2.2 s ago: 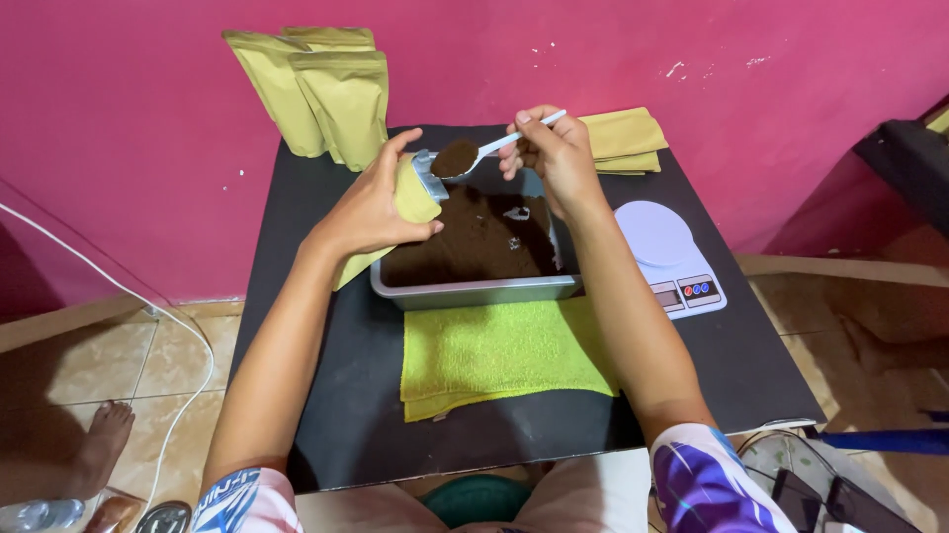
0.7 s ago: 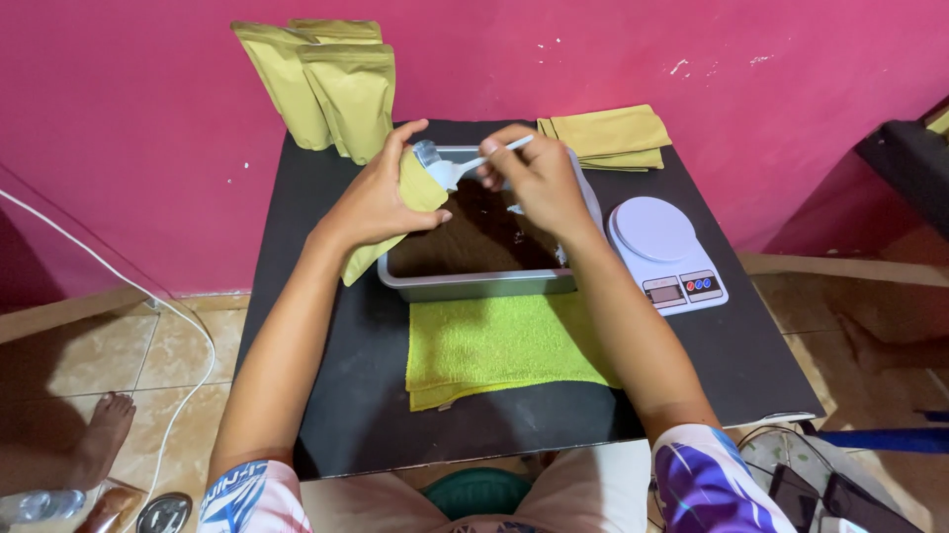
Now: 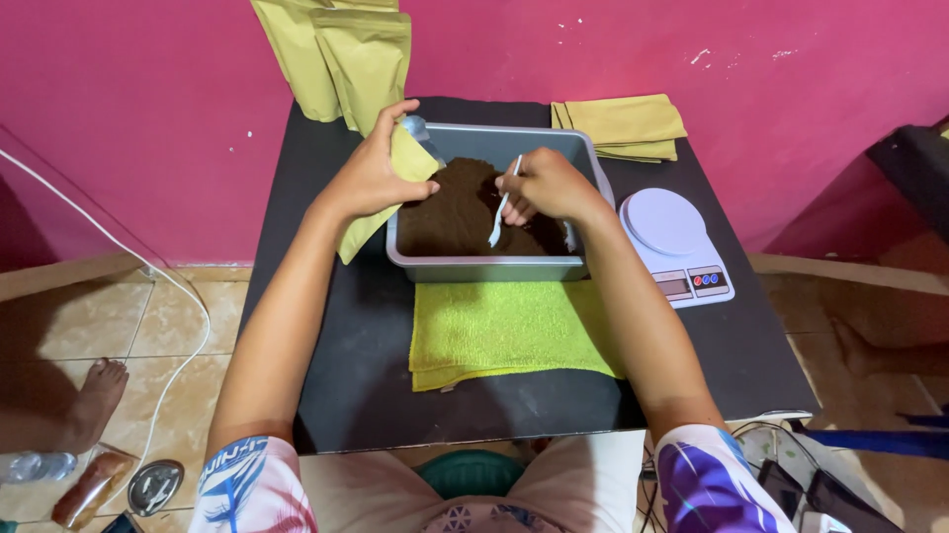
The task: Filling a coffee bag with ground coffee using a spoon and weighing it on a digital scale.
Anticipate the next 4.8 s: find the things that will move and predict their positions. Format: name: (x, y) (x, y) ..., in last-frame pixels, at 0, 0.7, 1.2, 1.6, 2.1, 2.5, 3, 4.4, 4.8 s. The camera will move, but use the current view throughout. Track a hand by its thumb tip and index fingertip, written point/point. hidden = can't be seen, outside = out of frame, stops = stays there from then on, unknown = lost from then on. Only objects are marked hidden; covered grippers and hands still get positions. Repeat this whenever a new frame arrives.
white plastic spoon: (504, 204) (532, 182) (497, 184) (499, 174) (518, 183) (511, 185) (546, 163) (526, 222) (542, 192)
right hand: (503, 181)/(504, 198) (532, 158)/(541, 165) (501, 169)/(500, 179) (511, 151)/(509, 164) (524, 159)/(525, 167) (522, 160)/(518, 172) (550, 158)/(549, 153) (523, 215)/(522, 219) (547, 177)/(550, 173)

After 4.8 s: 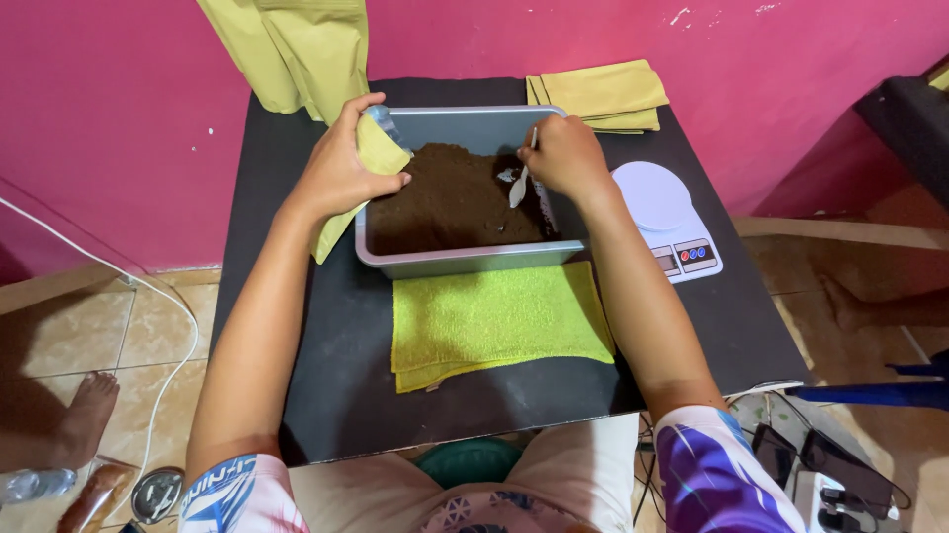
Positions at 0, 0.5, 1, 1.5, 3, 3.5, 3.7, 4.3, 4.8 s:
white plastic spoon: (525, 170) (512, 164) (497, 160) (531, 154) (493, 152) (501, 173) (489, 156) (502, 163) (475, 169)
right hand: (529, 155)/(532, 150) (516, 145)/(520, 152) (499, 141)/(506, 156) (535, 132)/(540, 139) (500, 135)/(500, 143) (504, 157)/(502, 162) (499, 135)/(496, 143) (505, 148)/(509, 152) (477, 164)/(473, 169)

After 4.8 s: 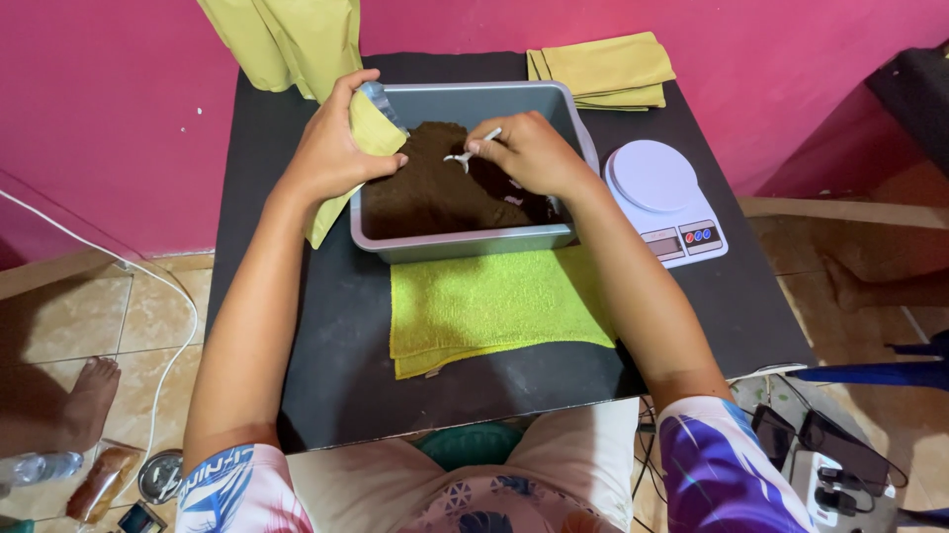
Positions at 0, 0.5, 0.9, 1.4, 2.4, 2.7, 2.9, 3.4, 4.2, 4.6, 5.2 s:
yellow foil-lined coffee pouch: (365, 144) (367, 144) (366, 143) (367, 142) (398, 166) (406, 166) (407, 170) (407, 168) (393, 169) (391, 167) (382, 162)
white plastic spoon: (472, 151) (486, 164) (491, 150) (484, 154) (516, 90) (513, 90) (498, 101) (459, 145) (440, 133) (450, 124) (532, 94)
left hand: (395, 164)/(372, 75) (396, 164)/(374, 75) (396, 164)/(374, 74) (398, 163)/(374, 74) (432, 192)/(410, 75) (435, 194)/(418, 75) (439, 199)/(420, 75) (439, 197)/(418, 69) (426, 196)/(423, 74) (426, 196)/(417, 70) (418, 190)/(398, 66)
right hand: (474, 145)/(470, 150) (488, 148)/(482, 156) (490, 135)/(490, 144) (485, 139)/(481, 151) (556, 56)/(543, 64) (555, 57)/(541, 65) (540, 64)/(528, 75) (447, 156)/(438, 149) (457, 157)/(438, 148) (467, 131)/(459, 121) (547, 82)/(545, 86)

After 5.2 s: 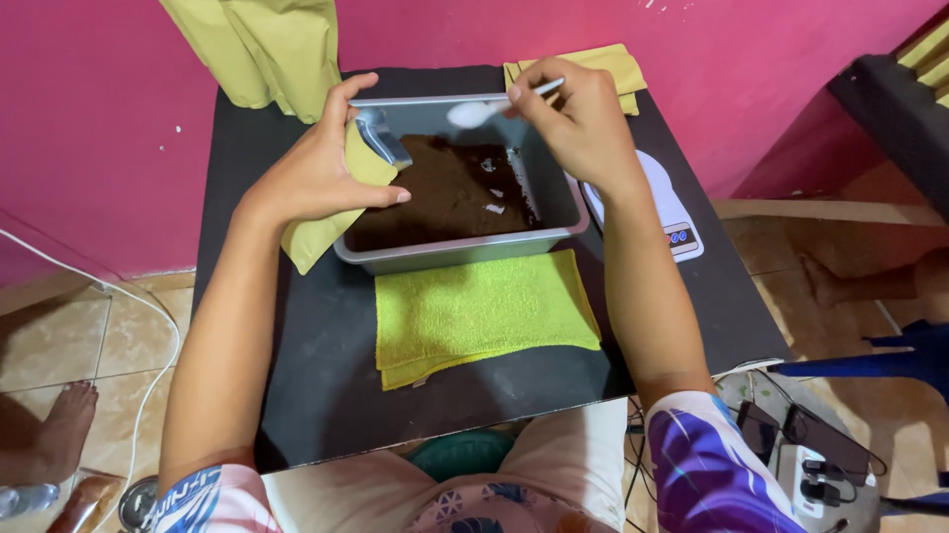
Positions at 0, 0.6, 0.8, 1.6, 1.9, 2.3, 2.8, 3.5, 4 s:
white plastic spoon: (501, 104) (500, 128) (492, 142) (505, 151) (500, 148) (497, 146) (495, 130) (501, 140) (511, 140)
right hand: (516, 92)/(514, 96) (507, 117)/(508, 123) (501, 131)/(502, 136) (516, 133)/(513, 137) (510, 136)/(511, 138) (507, 133)/(509, 134) (504, 118)/(505, 123) (512, 124)/(513, 127) (518, 116)/(525, 120)

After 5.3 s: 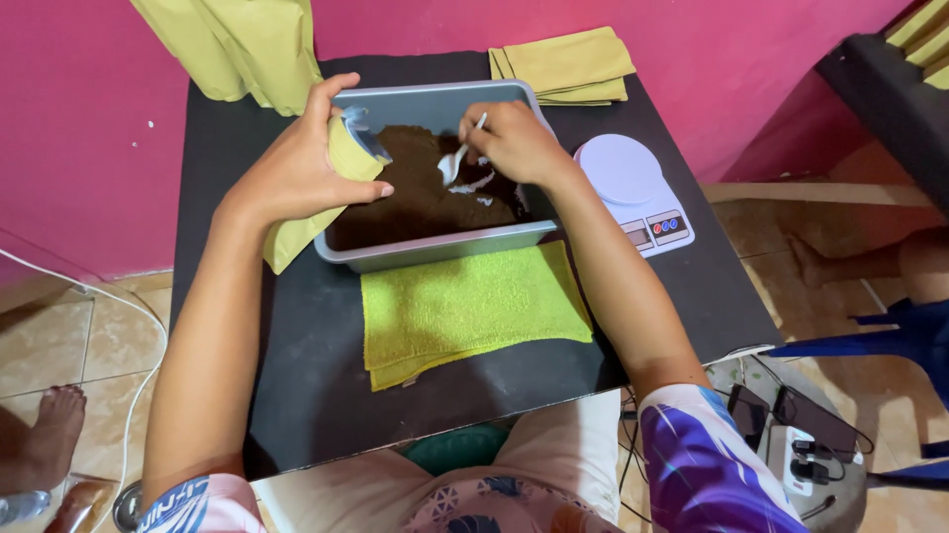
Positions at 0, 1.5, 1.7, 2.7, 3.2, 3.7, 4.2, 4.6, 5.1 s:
white plastic spoon: (461, 151) (475, 155) (483, 128) (488, 147) (496, 139) (478, 140) (476, 165) (456, 152) (467, 124)
right hand: (476, 132)/(463, 143) (484, 131)/(480, 146) (492, 109)/(489, 125) (498, 129)/(501, 135) (510, 113)/(514, 117) (492, 137)/(486, 136) (485, 147)/(475, 159) (457, 137)/(456, 151) (487, 99)/(481, 111)

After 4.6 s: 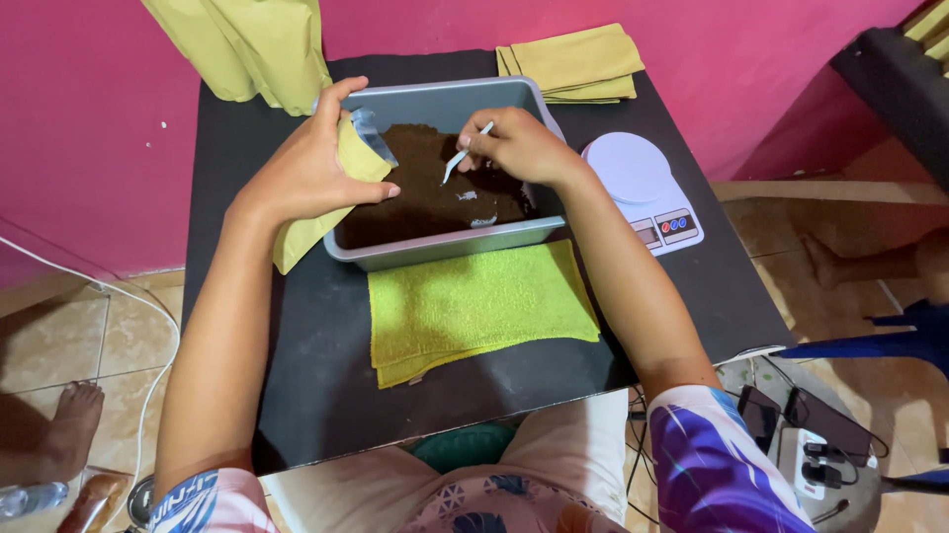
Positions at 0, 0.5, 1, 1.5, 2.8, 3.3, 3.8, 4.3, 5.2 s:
yellow foil-lined coffee pouch: (350, 170) (351, 165) (362, 178) (369, 181) (355, 174) (314, 162) (281, 136) (413, 252) (512, 273)
white plastic spoon: (463, 152) (474, 125) (484, 104) (463, 121) (411, 140) (426, 178) (448, 194) stops
left hand: (384, 196)/(359, 82) (382, 185)/(365, 75) (395, 197)/(375, 76) (404, 200)/(381, 73) (387, 196)/(364, 65) (356, 164)/(307, 47) (311, 115)/(227, 14) (440, 237)/(361, 136) (520, 260)/(496, 163)
right hand: (464, 139)/(463, 153) (494, 101)/(488, 113) (522, 78)/(510, 88) (502, 90)/(489, 103) (477, 151)/(448, 135) (476, 186)/(446, 175) (470, 143)/(466, 93) (482, 346)/(473, 230) (519, 304)/(530, 263)

